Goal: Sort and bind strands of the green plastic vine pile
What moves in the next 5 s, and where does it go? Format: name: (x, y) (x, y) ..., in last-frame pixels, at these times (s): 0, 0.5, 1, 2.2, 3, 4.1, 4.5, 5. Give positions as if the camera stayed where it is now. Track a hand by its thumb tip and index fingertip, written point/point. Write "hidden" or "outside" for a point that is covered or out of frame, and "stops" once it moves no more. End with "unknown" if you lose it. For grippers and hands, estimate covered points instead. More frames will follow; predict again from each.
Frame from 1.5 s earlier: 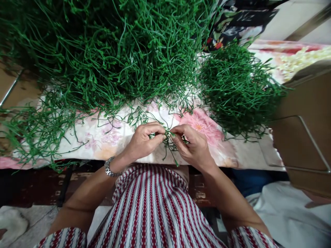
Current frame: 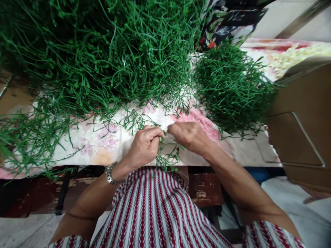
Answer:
small bunch of green plastic vine strands: (167, 154) (163, 145) (165, 150) (160, 154) (159, 157) (146, 150) (155, 154) (160, 145)
left hand: (154, 137)/(161, 142) (159, 129)/(162, 127) (159, 138)/(161, 121) (159, 126)/(158, 132) (165, 133)/(166, 135) (154, 126)/(152, 129) (164, 128)/(164, 129) (158, 127)/(161, 129)
right hand: (181, 126)/(178, 130) (174, 141)/(170, 131) (162, 139)/(161, 134) (161, 142)/(169, 150) (160, 143)/(159, 142) unknown

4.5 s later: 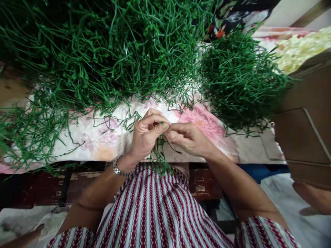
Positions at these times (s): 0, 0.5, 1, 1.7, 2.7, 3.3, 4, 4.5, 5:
small bunch of green plastic vine strands: (160, 152) (165, 142) (166, 158) (164, 168) (166, 160) (167, 170) (165, 146) (164, 150) (161, 139)
left hand: (170, 124)/(171, 125) (163, 123)/(166, 125) (163, 142)/(160, 150) (169, 157)/(162, 161) (161, 143)/(162, 148) (170, 160)/(164, 168) (163, 134)/(163, 136) (158, 142)/(160, 145) (157, 141)/(159, 143)
right hand: (170, 135)/(174, 141) (173, 133)/(172, 134) (168, 146)/(175, 151) (176, 156)/(174, 164) (165, 147)/(172, 152) (183, 173)/(183, 177) (166, 144)/(168, 142) (167, 143)/(165, 142) (165, 153)/(163, 146)

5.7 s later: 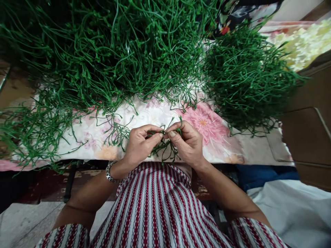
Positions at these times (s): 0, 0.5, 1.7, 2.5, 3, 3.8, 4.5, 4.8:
small bunch of green plastic vine strands: (165, 143) (158, 143) (165, 151) (165, 146) (165, 147) (168, 155) (168, 151) (167, 155)
left hand: (162, 135)/(164, 133) (152, 131)/(154, 130) (163, 144)/(161, 148) (161, 139)/(158, 146) (164, 139)/(164, 144) (161, 148)/(160, 151) (164, 143)/(161, 146) (161, 147)/(159, 152)
right hand: (170, 132)/(169, 132) (186, 132)/(184, 126) (170, 143)/(166, 146) (170, 139)/(164, 140) (170, 141)/(161, 136) (171, 144)/(171, 150) (168, 140)/(170, 144) (169, 148)/(173, 152)

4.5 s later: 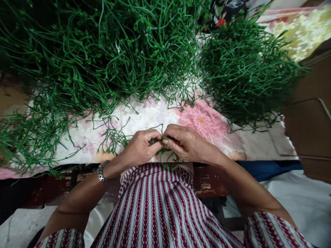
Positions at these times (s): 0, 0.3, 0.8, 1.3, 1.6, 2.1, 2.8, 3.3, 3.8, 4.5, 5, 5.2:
small bunch of green plastic vine strands: (166, 152) (166, 156) (169, 151) (167, 151) (168, 161) (168, 165) (154, 140) (154, 140) (158, 138) (157, 138) (156, 146) (157, 145)
left hand: (162, 143)/(159, 147) (159, 148)/(157, 153) (165, 145)/(164, 148) (164, 143)/(162, 148) (166, 150)/(163, 155) (170, 156)/(167, 160) (152, 120)/(153, 121) (154, 124)/(156, 122) (165, 133)/(163, 139) (155, 140)/(155, 141) (157, 140)/(154, 144) (154, 140)/(155, 142)
right hand: (166, 140)/(168, 144) (167, 148)/(171, 152) (172, 141)/(173, 147) (168, 146)/(172, 150) (170, 154)/(172, 157) (175, 159)/(173, 161) outside (179, 126)/(175, 114) (173, 124)/(166, 124) (174, 138)/(166, 115) (163, 142)/(158, 136) (164, 140)/(159, 138)

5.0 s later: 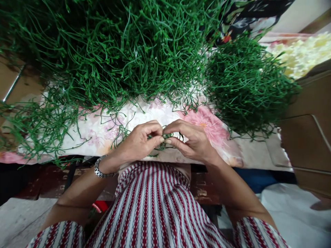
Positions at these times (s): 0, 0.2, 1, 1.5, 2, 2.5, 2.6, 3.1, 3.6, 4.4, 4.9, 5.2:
small bunch of green plastic vine strands: (162, 143) (162, 142) (160, 158) (162, 147) (158, 150) (164, 139) (163, 140) (161, 140) (165, 152) (167, 148) (169, 154) (166, 149)
left hand: (163, 137)/(159, 141) (160, 138)/(161, 139) (159, 154)/(156, 162) (163, 139)/(159, 147) (163, 143)/(161, 149) (163, 129)/(161, 131) (162, 131)/(161, 132) (162, 140)/(165, 135) (165, 149)/(160, 156) (162, 140)/(160, 144) (162, 146)/(156, 151) (161, 144)/(157, 148)
right hand: (169, 139)/(164, 134) (169, 138)/(165, 136) (170, 159)/(174, 164) (163, 144)/(162, 139) (172, 148)/(170, 151) (161, 141)/(164, 128) (163, 140)/(164, 130) (167, 140)/(162, 138) (170, 153)/(171, 158) (164, 145)/(163, 144) (166, 151)/(170, 155) (172, 143)/(170, 146)

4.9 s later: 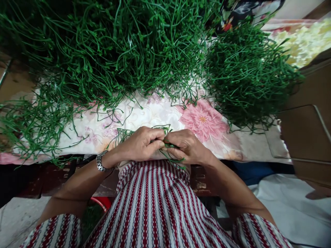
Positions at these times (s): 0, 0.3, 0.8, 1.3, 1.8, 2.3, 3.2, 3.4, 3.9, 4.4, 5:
small bunch of green plastic vine strands: (169, 149) (165, 144) (166, 138) (166, 137) (165, 138) (158, 136) (139, 137) (138, 135) (144, 131) (148, 126) (155, 125)
left hand: (161, 142)/(155, 146) (160, 139)/(156, 143) (163, 126)/(160, 131) (166, 123)/(163, 128) (161, 118)/(154, 125) (153, 111)/(145, 118) (128, 118)/(133, 125) (114, 131)/(125, 134) (112, 149)/(123, 154) (96, 139)/(131, 134) (156, 132)/(155, 130)
right hand: (165, 147)/(170, 150) (171, 138)/(170, 141) (162, 132)/(164, 136) (164, 135)/(165, 139) (164, 137)/(165, 138) (291, 72)/(281, 73) (144, 128)/(144, 131) (146, 124)/(146, 130) (153, 124)/(142, 119) (169, 113)/(162, 112) (166, 117)/(161, 113)

